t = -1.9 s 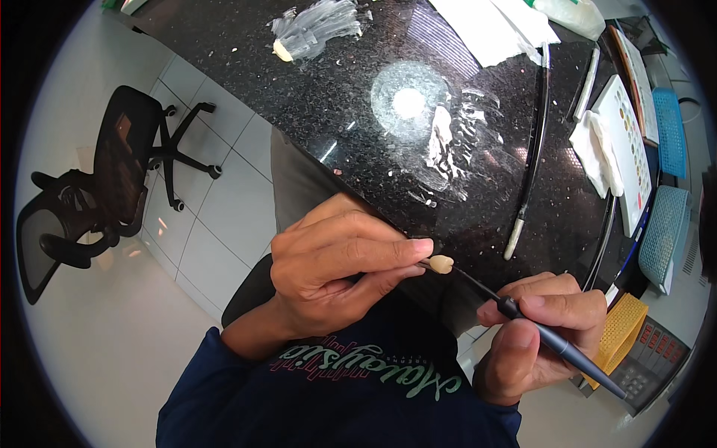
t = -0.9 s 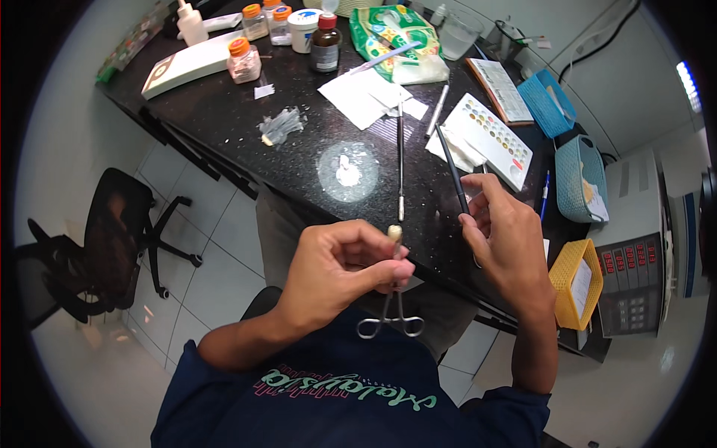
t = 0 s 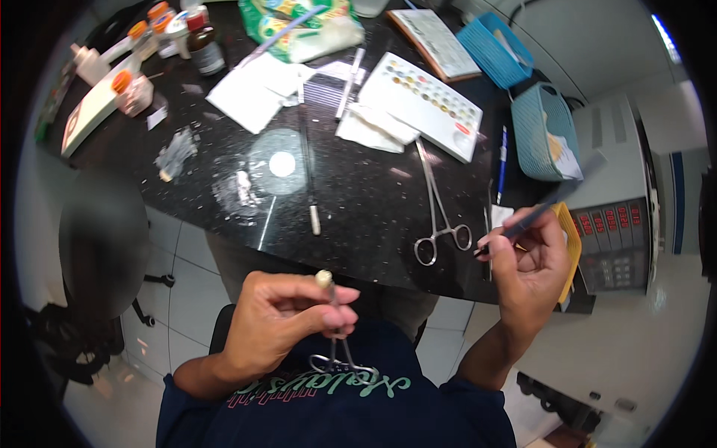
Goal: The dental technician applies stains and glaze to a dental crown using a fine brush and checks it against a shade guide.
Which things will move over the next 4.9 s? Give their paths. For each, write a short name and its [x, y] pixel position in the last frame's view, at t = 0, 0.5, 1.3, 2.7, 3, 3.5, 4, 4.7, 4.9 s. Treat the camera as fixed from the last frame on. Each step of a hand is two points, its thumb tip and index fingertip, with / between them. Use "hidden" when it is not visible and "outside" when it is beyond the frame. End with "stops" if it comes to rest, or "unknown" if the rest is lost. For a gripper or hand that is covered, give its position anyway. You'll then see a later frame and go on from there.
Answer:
steel forceps clamping a dental crown: [336, 325] [353, 349] [399, 316] stops
fine brush with dark blue-grey handle: [536, 215] [521, 284] [486, 293] [450, 300] stops
left hand: [343, 312]/[346, 295] [352, 333]/[357, 328] [397, 300]/[402, 296] [397, 305]/[400, 295] [396, 305]/[398, 295] [393, 308]/[391, 307] [393, 308]/[392, 305] stops
right hand: [496, 237]/[511, 223] [509, 269]/[517, 261] [461, 298]/[483, 271] [428, 301]/[444, 281] stops

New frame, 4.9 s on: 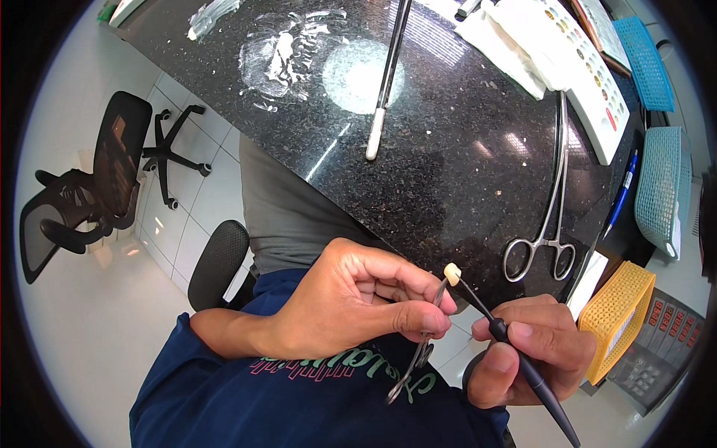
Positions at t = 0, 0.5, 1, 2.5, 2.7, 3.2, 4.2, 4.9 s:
steel forceps clamping a dental crown: [428, 334] [425, 334] [421, 331] [421, 331] [421, 330] [424, 329] [487, 391] [532, 426]
fine brush with dark blue-grey handle: [522, 361] [519, 364] [518, 367] [520, 366] [517, 370] [538, 379] [588, 296] [576, 290]
left hand: [433, 319]/[438, 307] [430, 316]/[431, 308] [435, 315]/[435, 303] [434, 314]/[435, 304] [433, 314]/[434, 301] [435, 311]/[436, 304] [515, 376]/[514, 365] [537, 423]/[540, 422]
right hand: [490, 346]/[527, 326] [483, 347]/[522, 328] [476, 344]/[516, 325] [483, 342]/[522, 325] [480, 345]/[517, 325] [484, 355]/[538, 345] [570, 328]/[586, 313] [596, 351]/[614, 343]

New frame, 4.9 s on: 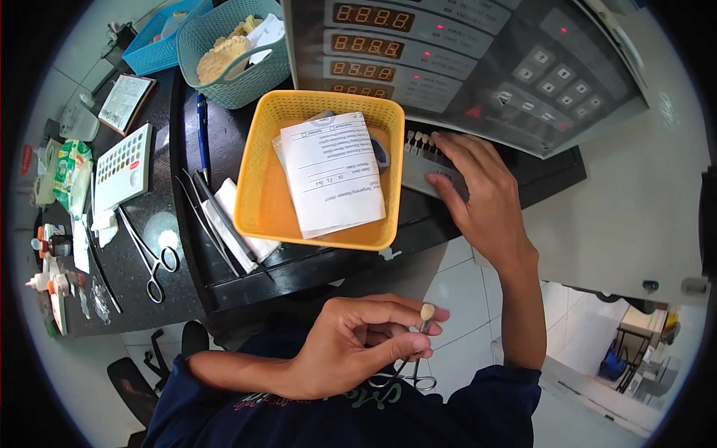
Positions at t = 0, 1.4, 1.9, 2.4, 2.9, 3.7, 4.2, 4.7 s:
steel forceps clamping a dental crown: [413, 349] [451, 266] [454, 289] [449, 328] [448, 330] [453, 335] [451, 304] [452, 275]
grey VITA shade guide holder: [437, 170] [445, 196] [450, 194] [450, 194] [450, 194] [450, 194] [450, 194] [463, 206]
tooth shade tab: [426, 143] [417, 165] [445, 154] [463, 292] [462, 296] [469, 305] [492, 213] [433, 183]
left hand: [420, 341]/[431, 332] [448, 250]/[450, 245] [456, 278]/[457, 268] [453, 315]/[453, 306] [453, 318]/[453, 310] [460, 321]/[461, 313] [447, 311]/[446, 300] [444, 290]/[440, 279]
right hand: [443, 177]/[446, 143] [429, 163]/[430, 151] [456, 160]/[459, 148] [465, 292]/[467, 281] [464, 299]/[474, 292] [469, 308]/[486, 298] [503, 206]/[504, 185] [438, 163]/[429, 150]

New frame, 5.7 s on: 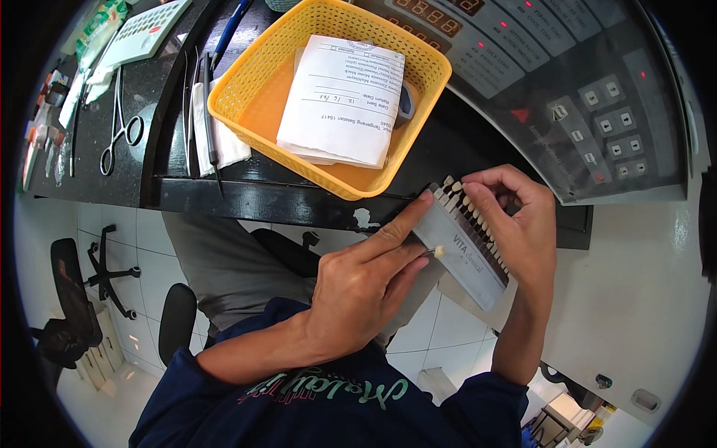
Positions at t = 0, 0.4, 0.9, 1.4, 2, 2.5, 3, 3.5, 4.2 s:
steel forceps clamping a dental crown: [426, 254] [426, 248] [439, 239] [443, 241] [274, 315] [90, 233] [68, 221] [69, 234] [68, 244]
fine brush with dark blue-grey handle: [208, 123] [208, 123] [208, 123] [208, 123] [208, 123] [221, 99] hidden outside outside
grey VITA shade guide holder: [465, 244] [465, 233] [460, 208] [467, 207] [441, 188] hidden hidden hidden hidden
left hand: [415, 266]/[417, 253] [416, 259]/[418, 246] [422, 249]/[418, 239] [434, 253]/[427, 242] [288, 330]/[294, 308] [94, 239]/[88, 219] [75, 225]/[67, 210] [76, 229]/[72, 222] [72, 235]/[76, 234]
right hand: [474, 188]/[473, 186] [468, 183]/[475, 183] [466, 169]/[471, 165] [455, 211]/[480, 165] [427, 215]/[434, 178] [239, 139]/[235, 111] unknown

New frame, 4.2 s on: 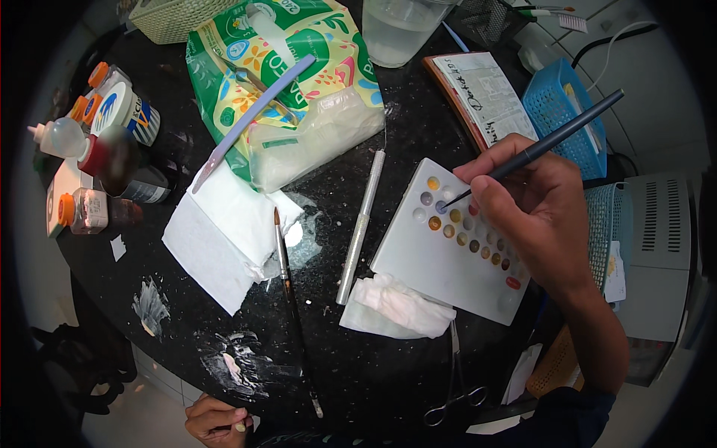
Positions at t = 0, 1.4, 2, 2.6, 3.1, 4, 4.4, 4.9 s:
steel forceps clamping a dental crown: [240, 427] [252, 423] [239, 398] [251, 405] [251, 404] [251, 405] [234, 403] [241, 415]
fine brush with dark blue-grey handle: [532, 151] [580, 193] outside outside outside outside outside [559, 161]
right hand: [481, 183]/[478, 184] [541, 209]/[521, 196] outside outside outside outside outside [517, 166]/[506, 165]

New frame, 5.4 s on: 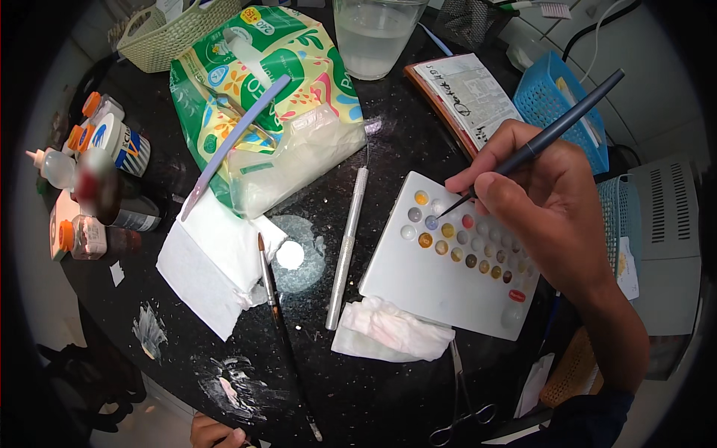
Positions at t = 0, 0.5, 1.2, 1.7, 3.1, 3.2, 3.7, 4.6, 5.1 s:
fine brush with dark blue-grey handle: [533, 146] [532, 147] [536, 151] hidden outside outside outside stops
right hand: [488, 179]/[483, 185] [482, 189]/[478, 190] [483, 196]/[481, 196] [673, 356]/[687, 308] outside outside outside outside outside

